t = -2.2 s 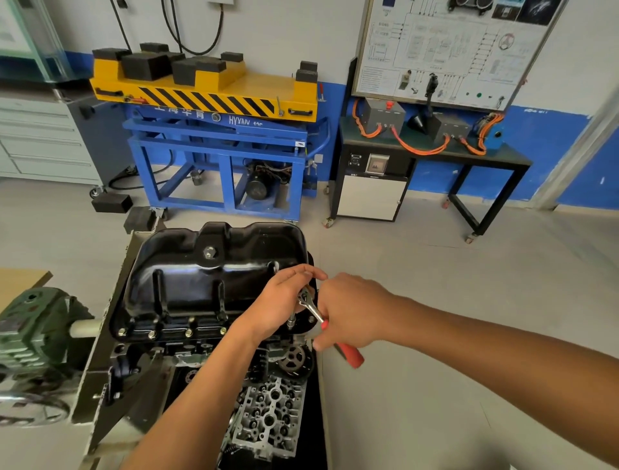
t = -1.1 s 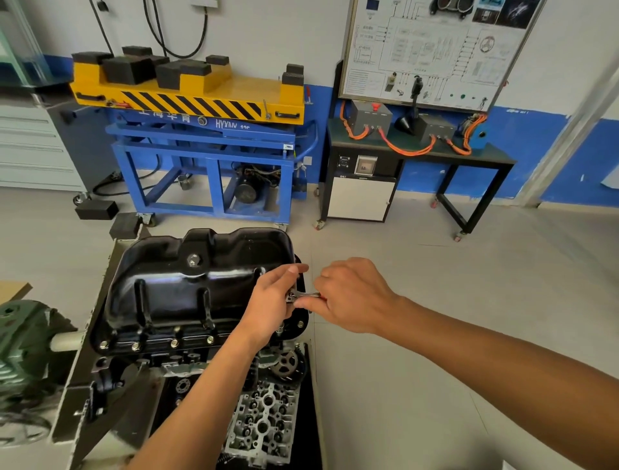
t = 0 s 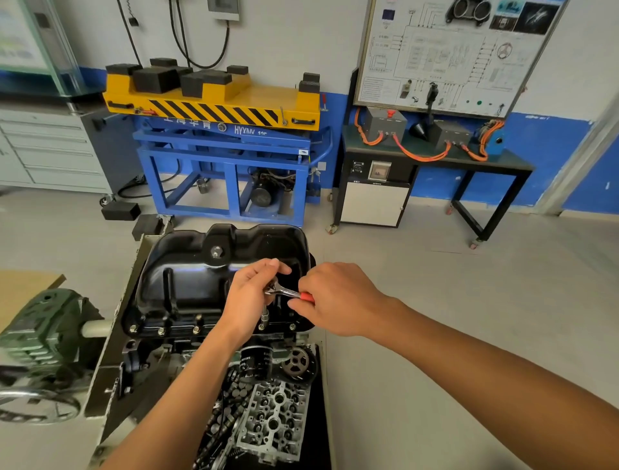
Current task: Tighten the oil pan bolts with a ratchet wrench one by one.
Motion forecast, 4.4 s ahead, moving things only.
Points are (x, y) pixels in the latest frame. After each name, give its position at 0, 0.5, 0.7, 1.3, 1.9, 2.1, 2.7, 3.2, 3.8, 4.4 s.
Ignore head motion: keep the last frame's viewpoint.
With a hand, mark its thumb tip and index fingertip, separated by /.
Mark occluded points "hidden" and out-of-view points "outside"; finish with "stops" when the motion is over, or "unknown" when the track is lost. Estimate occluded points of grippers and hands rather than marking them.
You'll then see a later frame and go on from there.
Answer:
ratchet wrench with red handle: (302, 296) (281, 323) (273, 335) (289, 328) (283, 270) (289, 275) (265, 333) (281, 295) (276, 263) (291, 324)
left hand: (276, 260)/(292, 272) (272, 265)/(286, 274) (281, 269)/(293, 275) (281, 274)/(294, 282) (278, 269)/(291, 256) (279, 265)/(294, 258) (273, 269)/(290, 271) (277, 272)/(292, 272) (277, 262)/(291, 260) (278, 265)/(290, 258)
right hand: (288, 297)/(318, 303) (261, 327)/(299, 334) (249, 331)/(293, 342) (271, 334)/(310, 333) (299, 253)/(287, 261) (282, 274)/(306, 278) (256, 312)/(279, 328) (291, 292)/(302, 292) (279, 252)/(282, 256) (268, 317)/(302, 314)

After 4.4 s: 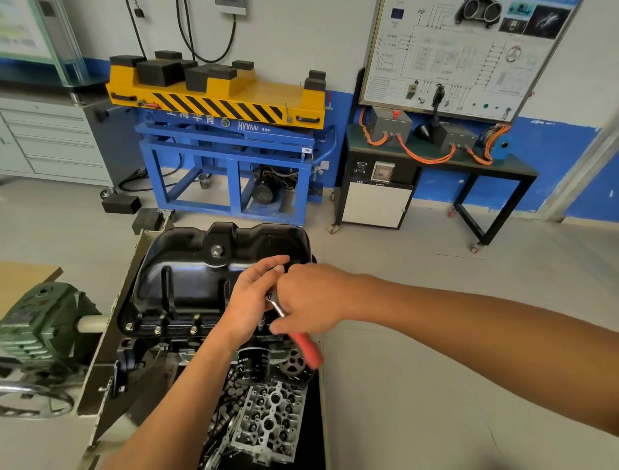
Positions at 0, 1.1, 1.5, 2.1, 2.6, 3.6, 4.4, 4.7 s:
ratchet wrench with red handle: (291, 328) (293, 282) (275, 266) (280, 326) (256, 332) (282, 270) (257, 324) (274, 324)
left hand: (280, 267)/(292, 259) (267, 274)/(289, 263) (269, 262)/(284, 290) (277, 266)/(294, 269) (276, 264)/(270, 284) (278, 261)/(293, 255) (247, 258)/(282, 269) (272, 302)/(281, 286)
right hand: (268, 320)/(304, 318) (301, 274)/(305, 272) (289, 257)/(282, 260) (265, 299)/(289, 321) (239, 351)/(281, 345) (290, 263)/(295, 265) (252, 299)/(264, 316) (263, 301)/(278, 307)

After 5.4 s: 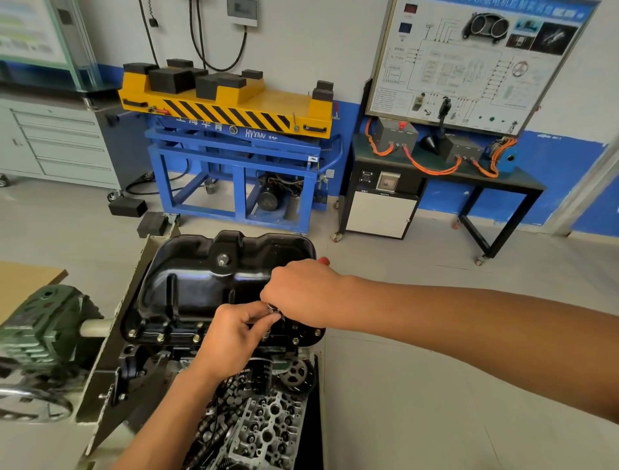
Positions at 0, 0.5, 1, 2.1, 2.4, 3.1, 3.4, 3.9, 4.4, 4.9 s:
ratchet wrench with red handle: (278, 309) (272, 273) (292, 348) (277, 317) (274, 310) (260, 309) (276, 339) (305, 323) (275, 309) (262, 309)
left hand: (279, 312)/(280, 311) (267, 318)/(280, 317) (280, 317)/(284, 321) (282, 318)/(279, 320) (276, 319)/(270, 322) (273, 315)/(272, 318) (268, 312)/(267, 325) (278, 310)/(279, 318) (277, 312)/(257, 331) (276, 309)/(271, 328)
right hand: (284, 295)/(280, 301) (267, 303)/(264, 304) (255, 305)/(290, 321) (283, 296)/(287, 299) (277, 294)/(279, 300) (253, 314)/(274, 303) (246, 312)/(275, 312) (276, 302)/(292, 301) (277, 290)/(284, 295) (280, 297)/(280, 301)

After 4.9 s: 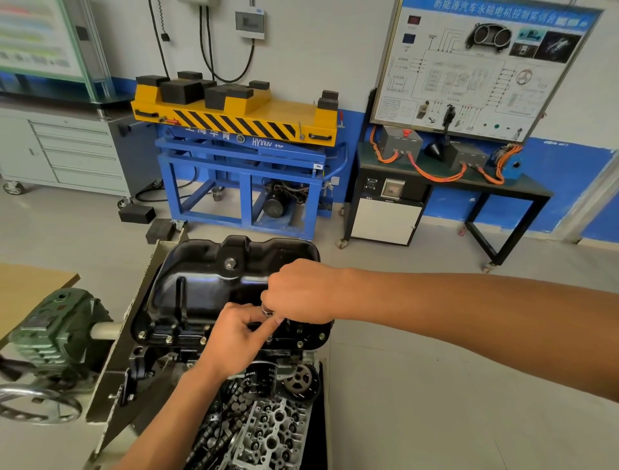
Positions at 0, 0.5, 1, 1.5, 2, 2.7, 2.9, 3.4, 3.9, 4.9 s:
ratchet wrench with red handle: (268, 311) (290, 340) (333, 313) (291, 256) (283, 290) (271, 338) (305, 339) (293, 269) (279, 270) (277, 342)
left hand: (281, 312)/(276, 330) (280, 315)/(285, 310) (287, 315)/(291, 309) (286, 315)/(295, 314) (280, 317)/(288, 322) (269, 322)/(282, 322) (288, 310)/(288, 327) (276, 320)/(269, 340) (277, 314)/(281, 329) (274, 315)/(273, 333)
right hand: (286, 299)/(285, 303) (271, 307)/(283, 314) (282, 310)/(303, 306) (281, 298)/(280, 304) (281, 297)/(279, 306) (266, 309)/(277, 318) (276, 321)/(294, 323) (281, 308)/(283, 317) (272, 306)/(269, 308) (265, 303)/(284, 318)

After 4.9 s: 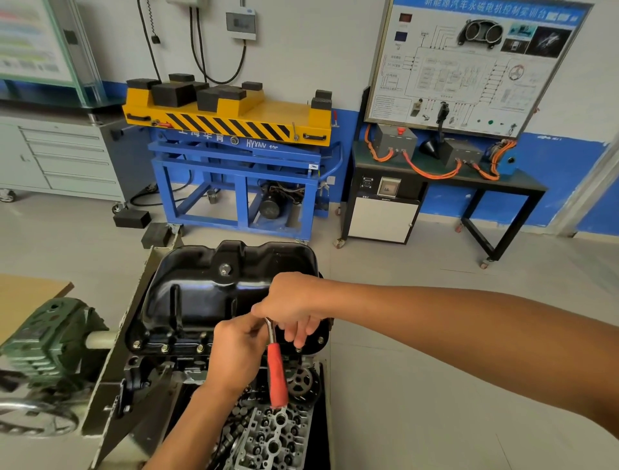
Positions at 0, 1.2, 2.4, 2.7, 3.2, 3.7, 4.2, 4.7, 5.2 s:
ratchet wrench with red handle: (274, 349) (286, 273) (286, 359) (319, 332) (292, 271) (246, 289) (276, 370) (272, 315) (277, 269)
right hand: (261, 309)/(281, 324) (278, 309)/(275, 321) (250, 319)/(294, 338) (271, 316)/(290, 317) (283, 306)/(277, 315) (274, 308)/(273, 313) (254, 322)/(294, 339) (273, 316)/(290, 313) (285, 307)/(280, 311)

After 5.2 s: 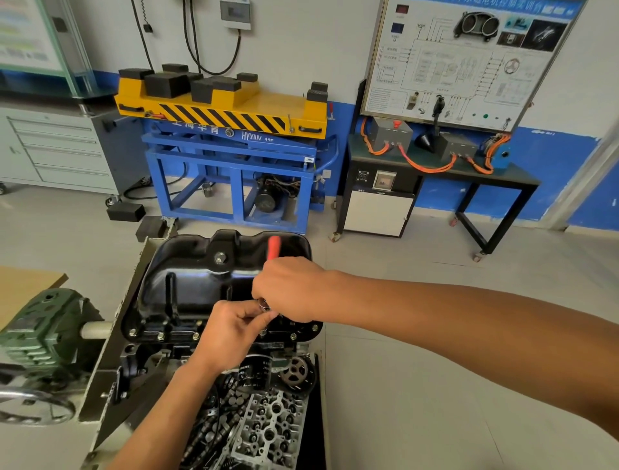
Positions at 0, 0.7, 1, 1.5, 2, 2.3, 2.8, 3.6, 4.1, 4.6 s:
ratchet wrench with red handle: (272, 257) (267, 306) (264, 339) (310, 309) (279, 276) (248, 266) (290, 287) (267, 299) (290, 258) (248, 270)
left hand: (274, 311)/(272, 318) (277, 310)/(285, 315) (263, 309)/(267, 322) (274, 303)/(260, 326) (270, 309)/(267, 319) (267, 311)/(271, 321) (266, 308)/(262, 325) (272, 306)/(258, 332) (269, 313)/(264, 330) (265, 319)/(261, 338)
right hand: (280, 294)/(275, 298) (273, 299)/(282, 296) (248, 302)/(269, 315) (272, 297)/(287, 294) (271, 286)/(274, 292) (269, 295)/(268, 295) (264, 294)/(274, 299) (265, 305)/(287, 307) (280, 296)/(277, 301) (268, 298)/(267, 304)

